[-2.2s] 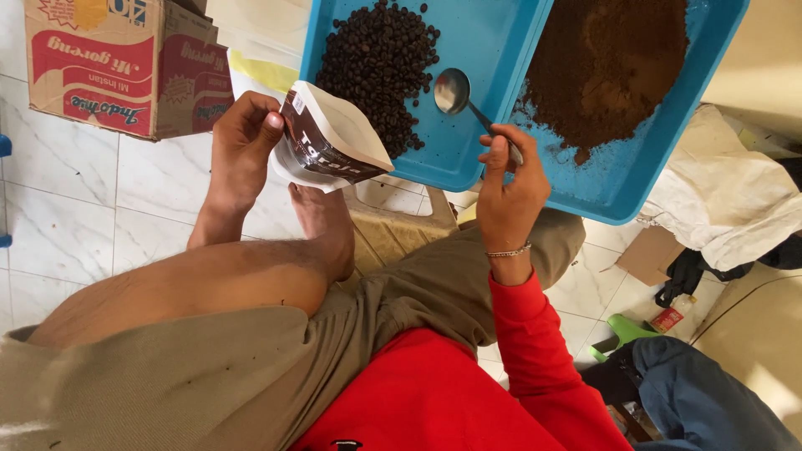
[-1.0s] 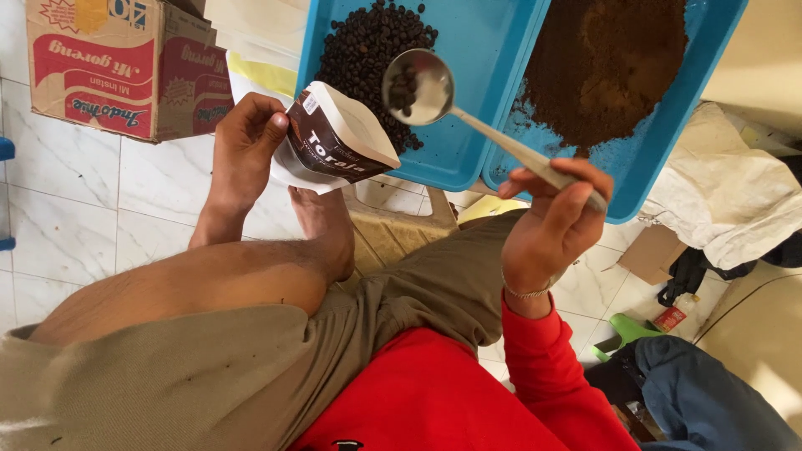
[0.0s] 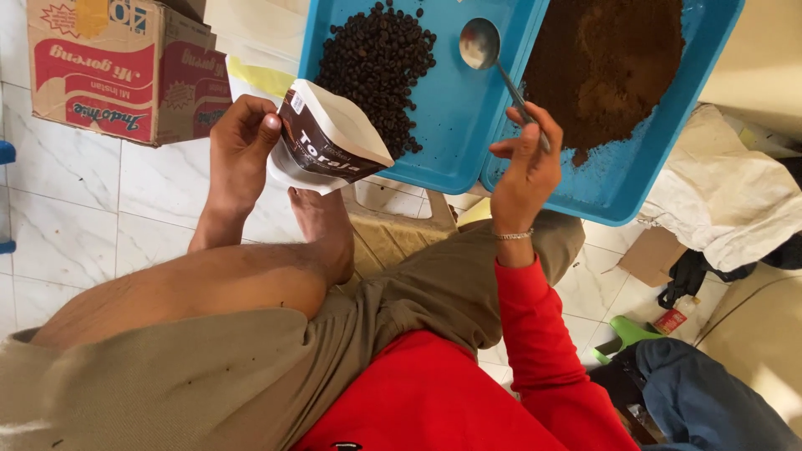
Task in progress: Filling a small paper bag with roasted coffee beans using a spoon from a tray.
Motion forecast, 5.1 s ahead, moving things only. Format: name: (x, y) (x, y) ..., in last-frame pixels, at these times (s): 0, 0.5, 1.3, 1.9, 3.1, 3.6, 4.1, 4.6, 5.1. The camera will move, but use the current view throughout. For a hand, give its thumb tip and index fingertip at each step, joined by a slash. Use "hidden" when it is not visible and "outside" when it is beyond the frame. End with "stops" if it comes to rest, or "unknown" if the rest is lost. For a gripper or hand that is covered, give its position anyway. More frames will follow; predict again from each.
metal spoon: (505, 79) (461, 70) (458, 126) (499, 84) (474, 95) (477, 118) (402, 149) (496, 87) (465, 76)
right hand: (534, 130)/(528, 109) (497, 117)/(488, 95) (554, 189)/(529, 157) (555, 158)/(545, 129) (530, 139)/(514, 121) (568, 189)/(546, 161) (453, 235)/(431, 218) (529, 148)/(522, 122) (490, 127)/(481, 107)

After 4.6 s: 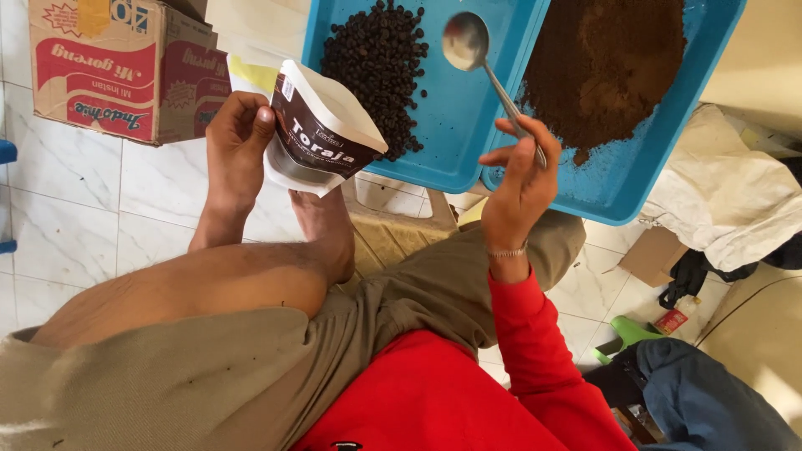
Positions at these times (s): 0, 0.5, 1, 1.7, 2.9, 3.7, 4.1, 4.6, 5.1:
metal spoon: (496, 84) (465, 73) (474, 85) (415, 136) (450, 111) (486, 102) (409, 161) (490, 101) (449, 89)
right hand: (530, 145)/(523, 119) (490, 124)/(482, 105) (523, 136)/(511, 113) (488, 207)/(460, 186) (481, 142)/(467, 132) (565, 158)/(544, 133) (451, 221)/(433, 201) (530, 135)/(518, 119) (479, 129)/(467, 114)

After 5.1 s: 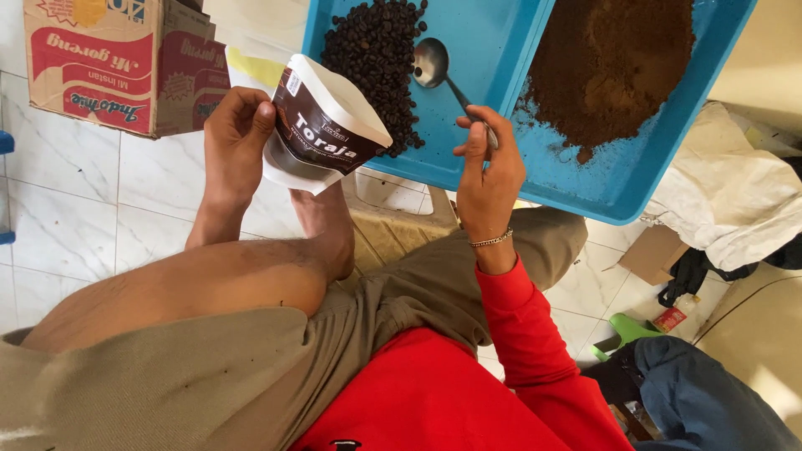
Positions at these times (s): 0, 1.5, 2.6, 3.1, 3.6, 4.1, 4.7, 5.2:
metal spoon: (452, 86) (465, 95) (463, 72) (483, 88) (423, 122) (481, 82) (461, 91) (487, 102)
right hand: (482, 128)/(471, 112) (542, 185)/(515, 159) (517, 107)/(501, 92) (571, 153)/(549, 120) (496, 233)/(474, 194) (510, 123)/(501, 105) (513, 129)/(498, 110) (573, 170)/(553, 137)

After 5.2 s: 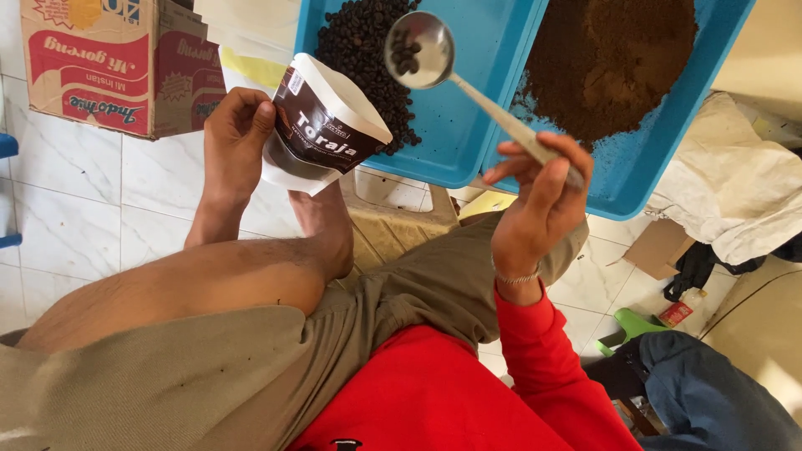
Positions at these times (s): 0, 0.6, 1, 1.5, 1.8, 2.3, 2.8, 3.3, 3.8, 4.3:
metal spoon: (480, 98) (478, 104) (453, 119) (469, 108) (483, 107) (412, 139) (495, 106) (485, 131) (472, 154) (464, 146)
left hand: (272, 100)/(277, 107) (267, 99)/(275, 105) (269, 98)/(275, 104) (269, 99)/(276, 107) (273, 101)/(279, 108) (269, 101)/(277, 108) (262, 100)/(271, 105) stops
right hand: (569, 165)/(548, 132) (523, 156)/(505, 135) (485, 146)/(471, 134) (528, 141)/(509, 124) (571, 163)/(547, 137) (463, 225)/(443, 199) (584, 195)/(565, 163) (538, 157)/(519, 145) (502, 160)/(486, 159) (521, 153)/(496, 151)

